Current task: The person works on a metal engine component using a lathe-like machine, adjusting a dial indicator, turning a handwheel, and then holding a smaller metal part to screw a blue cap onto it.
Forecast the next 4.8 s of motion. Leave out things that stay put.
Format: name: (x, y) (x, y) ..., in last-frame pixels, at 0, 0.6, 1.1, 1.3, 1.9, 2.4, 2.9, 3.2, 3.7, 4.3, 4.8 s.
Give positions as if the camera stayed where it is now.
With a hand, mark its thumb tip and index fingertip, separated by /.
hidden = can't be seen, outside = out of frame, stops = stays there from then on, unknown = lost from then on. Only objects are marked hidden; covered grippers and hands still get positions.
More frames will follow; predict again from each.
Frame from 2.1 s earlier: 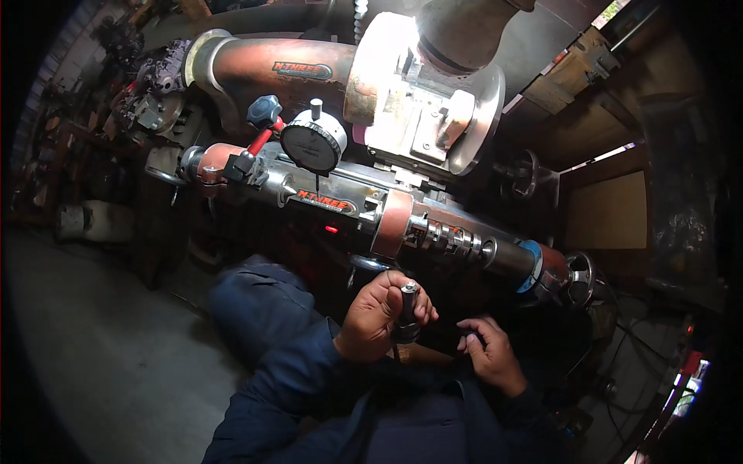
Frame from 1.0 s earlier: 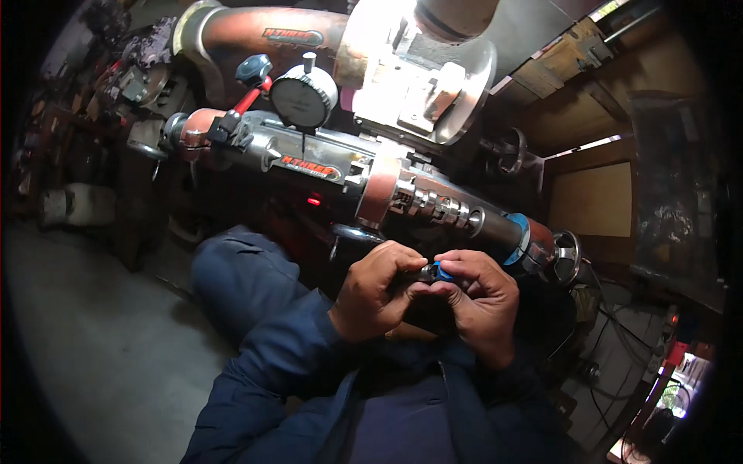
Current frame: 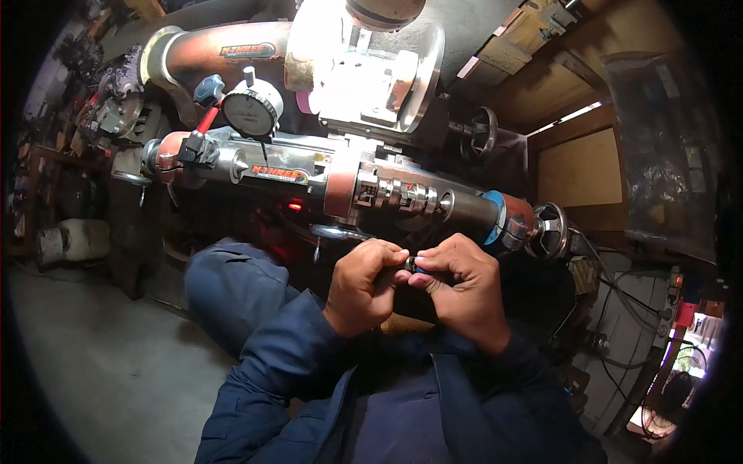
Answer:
small steel camshaft: (405, 266) (405, 269) (406, 270) (404, 270) (407, 276) (406, 309) (404, 308) (405, 328) (362, 384) (246, 258) (265, 206)
blue-tipped tool with metal shank: (423, 268) (422, 271) (423, 271) (420, 273) (424, 277) (478, 265) hidden hidden hidden hidden hidden
left hand: (403, 269)/(403, 256) (406, 270)/(405, 261) (412, 277)/(409, 267) (405, 279)/(403, 265) (413, 283)/(406, 273) (402, 287)/(419, 296) (397, 276)/(419, 292) (408, 304)/(420, 315) (364, 407)/(373, 394) (227, 220)/(249, 217) (234, 209)/(246, 200)
right hand: (415, 279)/(419, 266) (416, 286)/(423, 270) (419, 289)/(422, 273) (418, 283)/(425, 266) (424, 289)/(429, 277) (484, 269)/(475, 261) (443, 297)/(433, 276) (429, 327)/(433, 316) (593, 277)/(588, 272) (576, 331)/(576, 332) (550, 315)/(550, 317)

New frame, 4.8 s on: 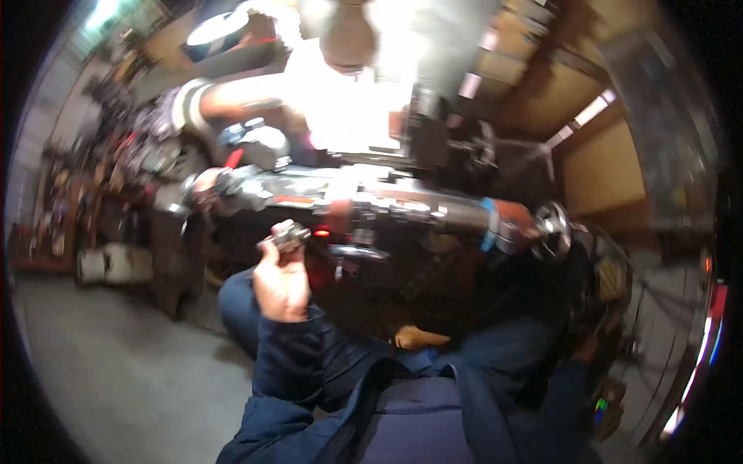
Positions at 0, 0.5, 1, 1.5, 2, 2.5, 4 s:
small steel camshaft: (289, 235) (315, 217) (316, 209) (311, 204) (315, 203) (309, 202) (324, 203)
left hand: (262, 239)/(272, 231) (287, 220)/(292, 215) (295, 207)/(298, 204) (301, 205)/(307, 197) (298, 208)/(305, 201) (170, 192)/(181, 181) (142, 246)/(150, 228)
right hand: (587, 322)/(588, 324) (583, 271)/(582, 269) (523, 291)/(538, 277) (317, 222)/(307, 190) (311, 218)/(312, 195) (308, 217)/(307, 193) (322, 213)/(312, 191)

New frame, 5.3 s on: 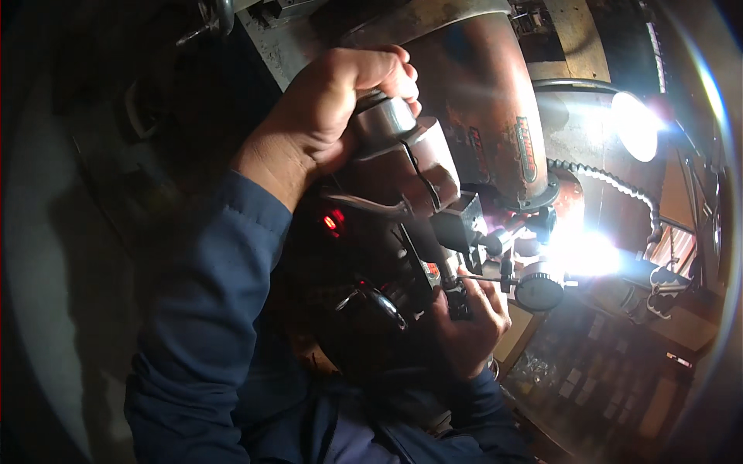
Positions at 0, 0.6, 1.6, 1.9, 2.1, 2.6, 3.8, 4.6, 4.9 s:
spoked steel spindle handwheel: (489, 379) (489, 379) (471, 360) (472, 359) (473, 368) stops
knurled steel tailstock knob: (374, 99) (350, 74) (349, 55) (340, 53) (360, 58) (352, 58) (344, 54) (329, 44) (330, 44)
left hand: (408, 82)/(416, 63) (397, 49)/(391, 54) (381, 21)/(374, 37) (370, 17)/(364, 34) (389, 27)/(380, 41) (381, 23)/(373, 37) (375, 20)/(365, 31) (370, 13)/(362, 25) (370, 15)/(360, 29)
right hand: (443, 294)/(464, 269) (484, 339)/(503, 323) (484, 356)/(478, 349) (466, 376)/(460, 373) (486, 373)/(481, 368) (489, 368)/(483, 362) (482, 372)/(477, 369) stops

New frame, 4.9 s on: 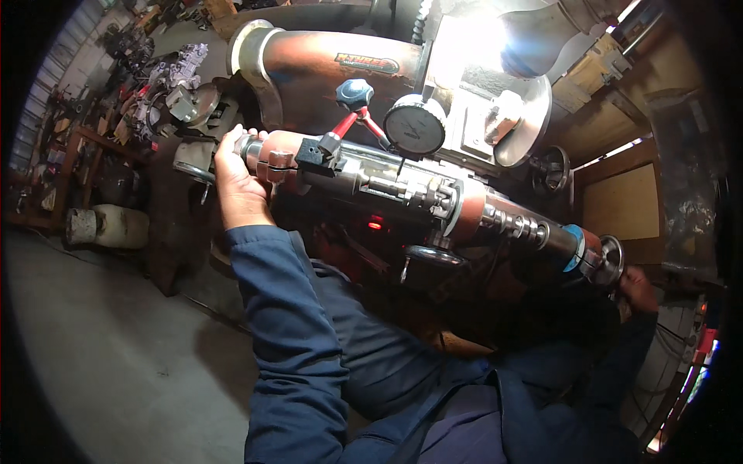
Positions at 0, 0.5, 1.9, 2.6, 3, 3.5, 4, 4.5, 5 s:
left hand: (237, 123)/(242, 131) (242, 122)/(246, 127) (242, 121)/(247, 128) (253, 122)/(264, 127) (257, 118)/(265, 126) stops
right hand: (621, 264)/(614, 267) (624, 251)/(617, 253) (613, 253)/(610, 262) (620, 234)/(614, 241) (620, 233)/(613, 242) (612, 241)/(605, 248) (621, 234)/(612, 241) (628, 238)/(618, 247) (630, 242)/(620, 250)

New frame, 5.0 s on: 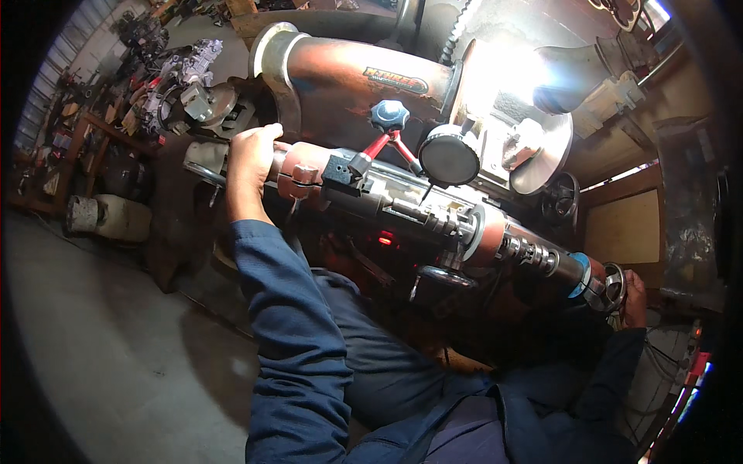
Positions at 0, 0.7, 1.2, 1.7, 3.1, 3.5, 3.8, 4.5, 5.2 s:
small steel camshaft: (424, 215) (424, 215) (424, 215) (424, 215) (450, 223) (452, 224) (451, 225) (419, 225) (490, 318)
left hand: (278, 124)/(283, 133) (272, 144)/(279, 145) (238, 156)/(255, 139) (257, 130)/(290, 120) (277, 134)/(283, 154) (242, 139)/(266, 134) (245, 159)/(257, 140) (205, 157)/(205, 137) (497, 322)/(497, 308)
right hand: (630, 269)/(620, 276) (519, 255)/(526, 245) (235, 165)/(246, 146) (271, 124)/(271, 119) (458, 232)/(464, 207) (458, 233)/(462, 206) (456, 232)/(459, 204) (437, 238)/(435, 209) (491, 337)/(475, 315)

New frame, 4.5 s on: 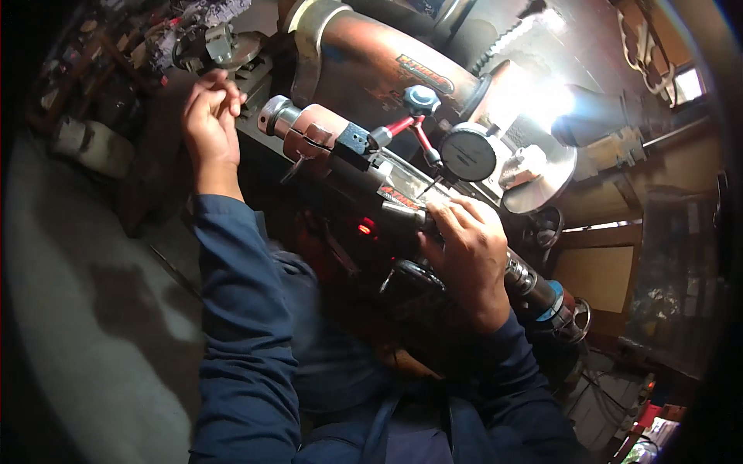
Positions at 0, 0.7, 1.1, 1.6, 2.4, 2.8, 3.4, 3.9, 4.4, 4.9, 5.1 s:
small steel camshaft: (416, 217) (442, 321) (439, 328) (440, 332) (447, 336) (438, 343) (403, 357) (432, 312) (435, 311) (428, 302) (425, 306)
blue-tipped tool with metal shank: hidden hidden hidden hidden hidden hidden hidden hidden hidden (610, 374) (555, 334)
left hand: (220, 94)/(227, 74) (469, 329)/(471, 315) (470, 326)/(470, 315) (472, 327)/(471, 317) (479, 341)/(488, 328) (479, 341)/(480, 331) (475, 363)/(444, 367) (496, 324)/(488, 329) (493, 325)/(486, 326) (482, 303)/(486, 304) (464, 305)/(471, 301)
right hand: (429, 235)/(435, 205) (459, 344)/(446, 319) (459, 341)/(436, 327) (464, 344)/(437, 341) (489, 343)/(501, 322) (492, 338)/(497, 319) (474, 365)/(483, 360) (551, 401)/(553, 397) (524, 397)/(529, 396) (614, 383)/(616, 362) (555, 343)/(557, 325)

